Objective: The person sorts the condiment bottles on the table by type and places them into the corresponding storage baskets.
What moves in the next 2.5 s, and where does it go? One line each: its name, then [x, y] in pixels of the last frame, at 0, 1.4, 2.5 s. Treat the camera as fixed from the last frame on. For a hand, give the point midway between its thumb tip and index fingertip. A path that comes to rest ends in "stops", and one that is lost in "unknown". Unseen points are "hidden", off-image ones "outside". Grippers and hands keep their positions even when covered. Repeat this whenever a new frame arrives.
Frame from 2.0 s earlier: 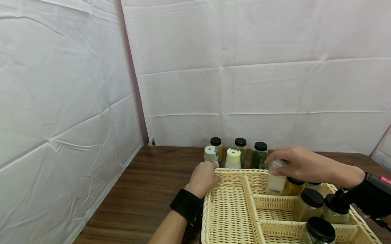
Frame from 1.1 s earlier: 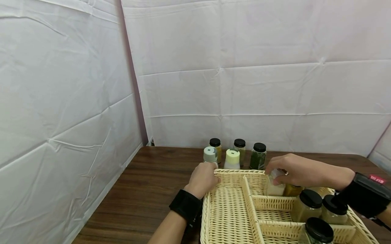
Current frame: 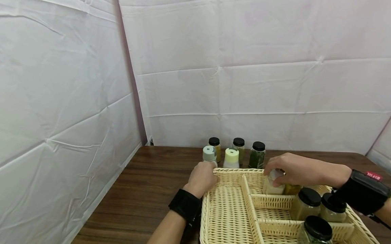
right hand: [265, 180] [266, 180] [261, 166]

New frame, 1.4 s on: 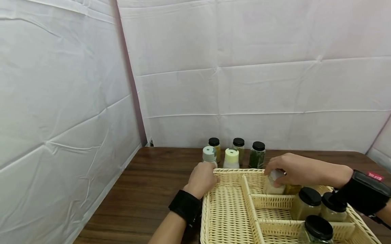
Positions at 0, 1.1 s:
right hand: [266, 180] [261, 166]

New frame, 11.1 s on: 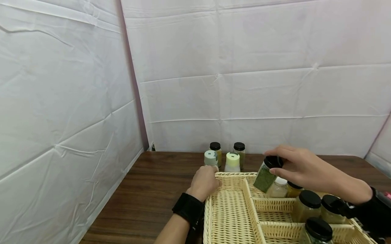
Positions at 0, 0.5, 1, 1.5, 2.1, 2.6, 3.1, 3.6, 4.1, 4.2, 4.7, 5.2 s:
black-lidded jar of green herbs: hidden [270, 182] [276, 193] [284, 206] [289, 213] [290, 221] [292, 231] [283, 232] [286, 234] [287, 235] [286, 237] [286, 234]

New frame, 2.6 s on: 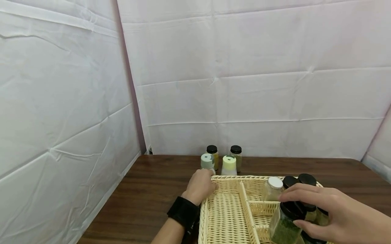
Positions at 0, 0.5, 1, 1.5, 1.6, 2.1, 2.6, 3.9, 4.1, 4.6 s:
black-lidded jar of green herbs: [287, 224] [288, 235] [279, 235] [283, 238] [283, 239] [283, 241] [283, 237] stops
right hand: [284, 208] [282, 225] [272, 227] [276, 229] [275, 229] [275, 230] [289, 189] [310, 182] stops

